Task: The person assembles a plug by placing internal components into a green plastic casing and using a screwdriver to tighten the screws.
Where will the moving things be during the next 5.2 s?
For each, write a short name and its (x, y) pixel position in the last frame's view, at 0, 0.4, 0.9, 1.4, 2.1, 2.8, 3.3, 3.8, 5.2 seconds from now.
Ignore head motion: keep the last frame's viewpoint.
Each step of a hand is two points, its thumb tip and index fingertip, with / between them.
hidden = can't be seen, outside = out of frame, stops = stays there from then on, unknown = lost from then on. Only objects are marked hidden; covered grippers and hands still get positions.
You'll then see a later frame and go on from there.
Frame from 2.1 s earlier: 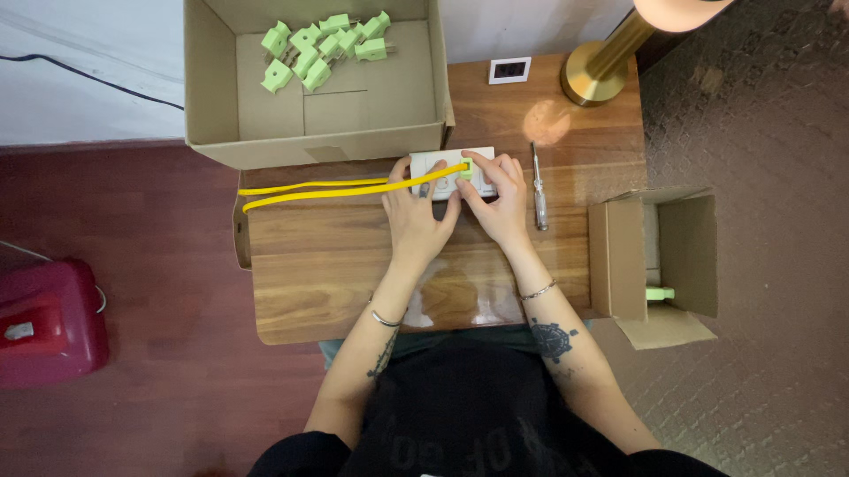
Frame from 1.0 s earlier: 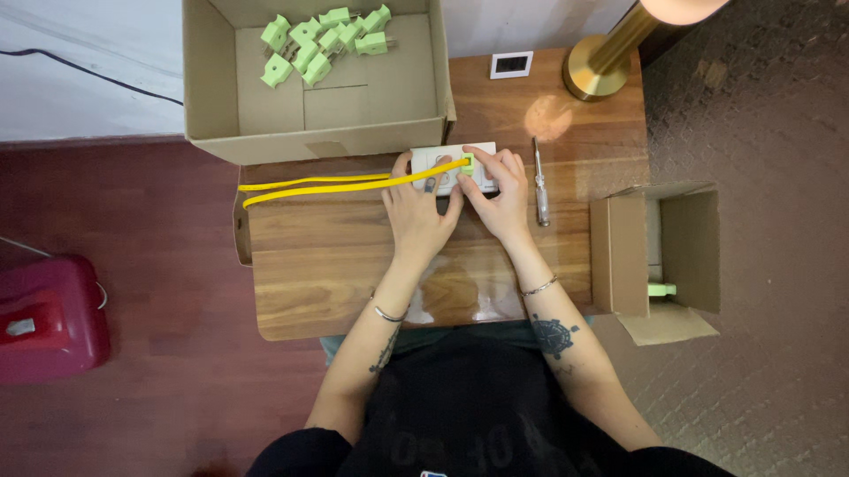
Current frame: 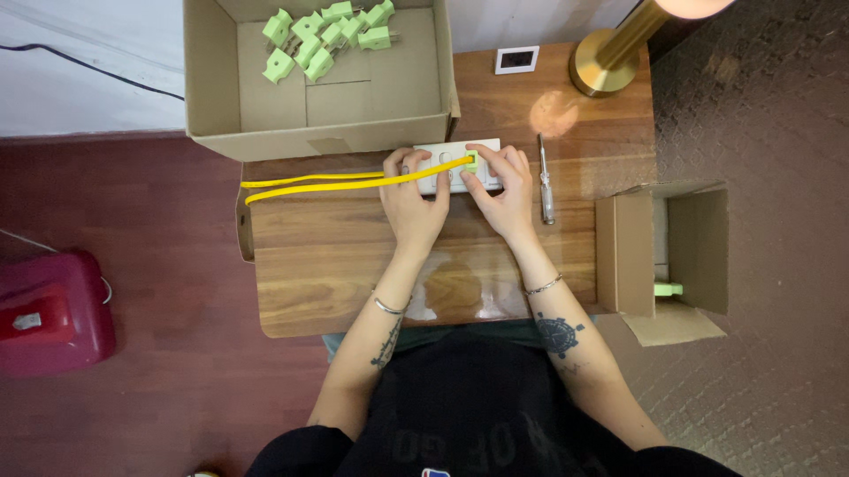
left hand: (446, 173)/(430, 158) (447, 174)/(431, 158) (447, 174)/(432, 154) (451, 173)/(434, 152) (465, 191)/(443, 153) stops

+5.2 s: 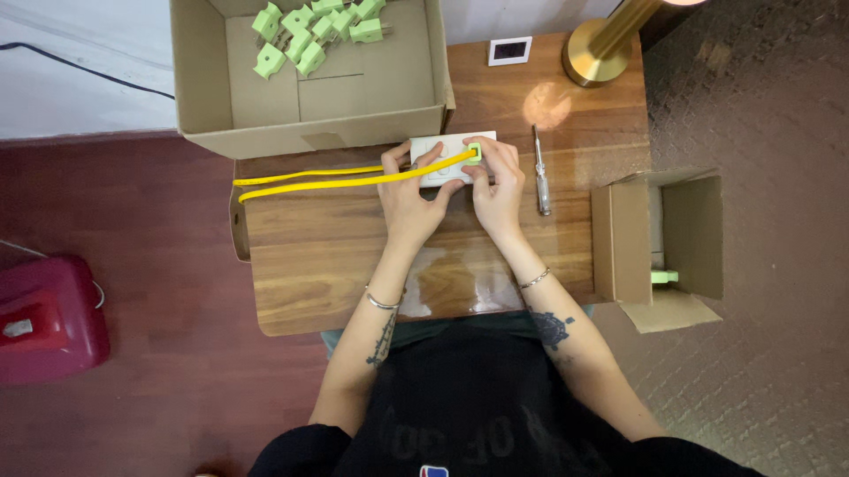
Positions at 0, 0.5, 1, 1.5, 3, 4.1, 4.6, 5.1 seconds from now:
green plug body: (474, 154) (468, 168) (478, 200) (472, 216) (475, 214) (471, 212) stops
clear-handled screwdriver: (540, 172) (540, 172) (540, 172) (540, 172) (542, 173) (494, 198) (491, 197) (484, 201)
yellow cable: (354, 183) (351, 195) (349, 209) (346, 213) stops
left hand: (464, 183)/(440, 147) (463, 184)/(439, 149) (478, 238)/(474, 237) (464, 230)/(464, 211) stops
right hand: (463, 161)/(466, 145) (456, 175)/(460, 153) (470, 212)/(480, 189) (470, 223)/(466, 204) (543, 194)/(557, 196) (482, 193)/(505, 190) (476, 193)/(501, 188) (468, 201)/(487, 201)

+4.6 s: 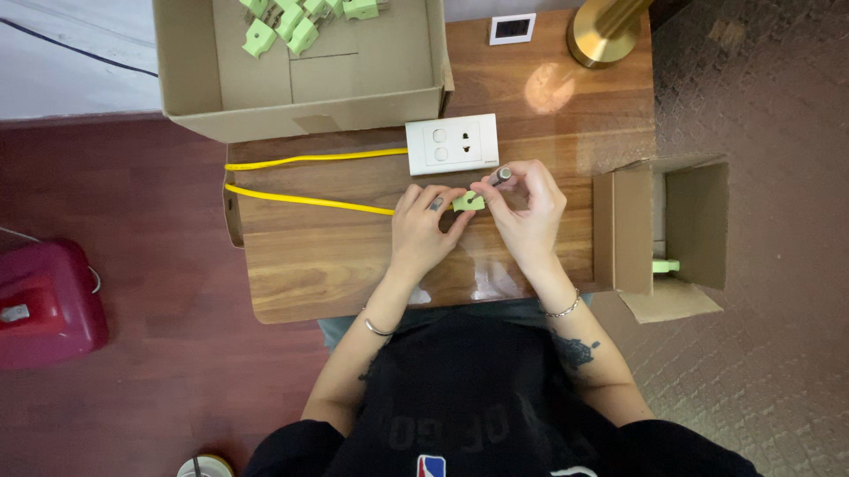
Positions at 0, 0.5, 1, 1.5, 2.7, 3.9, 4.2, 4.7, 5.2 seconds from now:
clear-handled screwdriver: (491, 184) (483, 189) (479, 192) (486, 193) (479, 190) (487, 206) (480, 199) (485, 204) (474, 193)
right hand: (475, 180)/(501, 175) (467, 189)/(486, 188) (469, 199)/(463, 188) (469, 202)/(474, 182) (490, 187)/(462, 175) (460, 220)/(471, 199) (468, 212)/(468, 199) (461, 217)/(471, 197) (486, 189)/(455, 179)

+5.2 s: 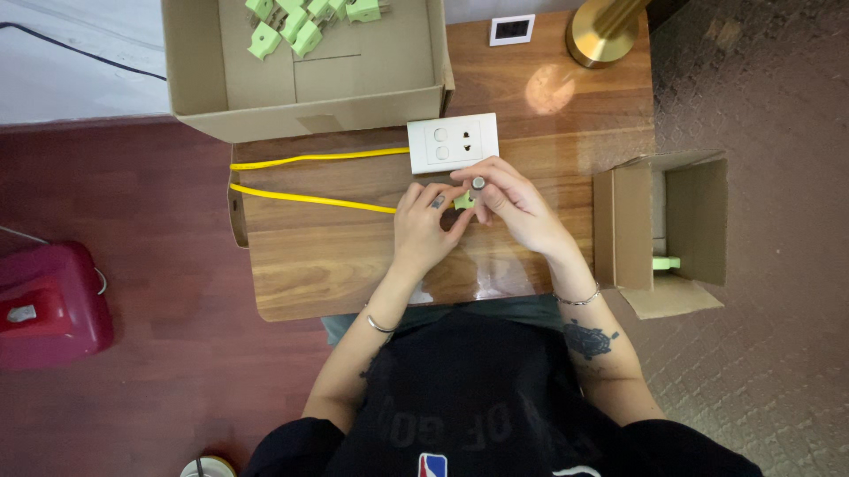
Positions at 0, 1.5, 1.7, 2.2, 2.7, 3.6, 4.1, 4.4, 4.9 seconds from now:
clear-handled screwdriver: (475, 189) (480, 196) (477, 191) (479, 196) (479, 187) (521, 191) (543, 152) (535, 142) (539, 142)
right hand: (487, 185)/(457, 176) (461, 207)/(470, 187) (471, 197)/(463, 186) (460, 210)/(465, 181) (471, 193)/(465, 175) (513, 193)/(516, 179) (546, 169)/(555, 173) (541, 167)/(539, 162) (530, 179)/(522, 172)

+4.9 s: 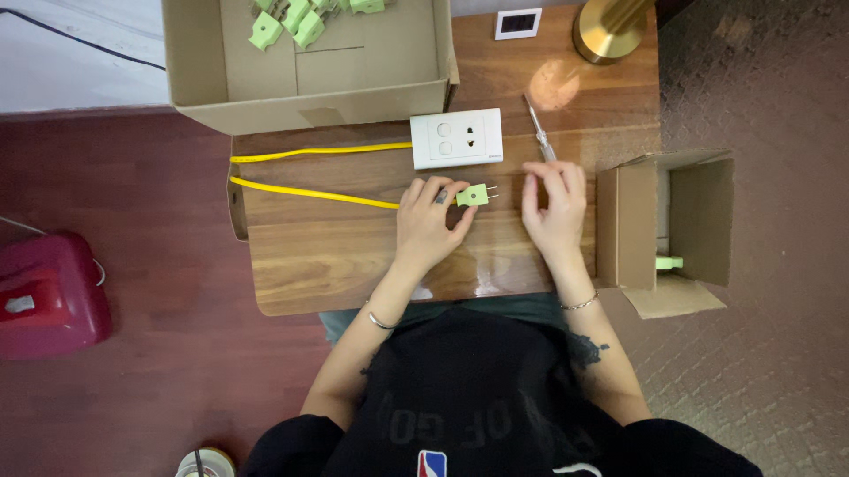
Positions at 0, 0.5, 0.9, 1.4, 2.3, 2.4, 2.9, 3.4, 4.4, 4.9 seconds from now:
green plug body: (474, 195) (473, 196) (476, 202) (474, 209) stops
green plug cover: hidden hidden hidden hidden (474, 209) (474, 209) (474, 209) (474, 209) (475, 207) (487, 183)
left hand: (473, 209)/(466, 189) (470, 211)/(467, 188) (472, 217)/(470, 194) (471, 224)/(470, 202) (449, 221)/(453, 213) stops
right hand: (533, 177)/(526, 170) (507, 187)/(501, 176) (509, 186)/(501, 176) (496, 198)/(492, 188) (477, 220)/(480, 199) (477, 220)/(480, 199) (476, 220)/(477, 198) (476, 220)/(477, 199) (476, 220)/(478, 196) (498, 189)/(489, 175)

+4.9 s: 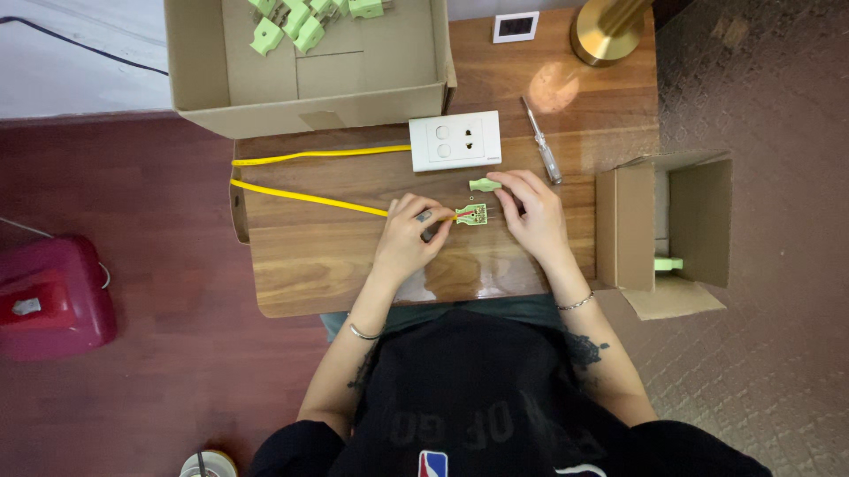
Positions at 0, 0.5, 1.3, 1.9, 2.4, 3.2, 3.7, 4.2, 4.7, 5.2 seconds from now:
small metal plug prong: (490, 209) (490, 209) (490, 209) (490, 209) (490, 209) (489, 208) (499, 195) stops
right hand: (496, 190)/(487, 177) (498, 195)/(484, 186) (501, 193)/(493, 182) (500, 190)/(494, 178) (498, 211)/(495, 207) (494, 210)/(495, 208) (506, 199)/(507, 199) (508, 196)/(508, 195) (493, 224)/(493, 217) (490, 224)/(497, 220)

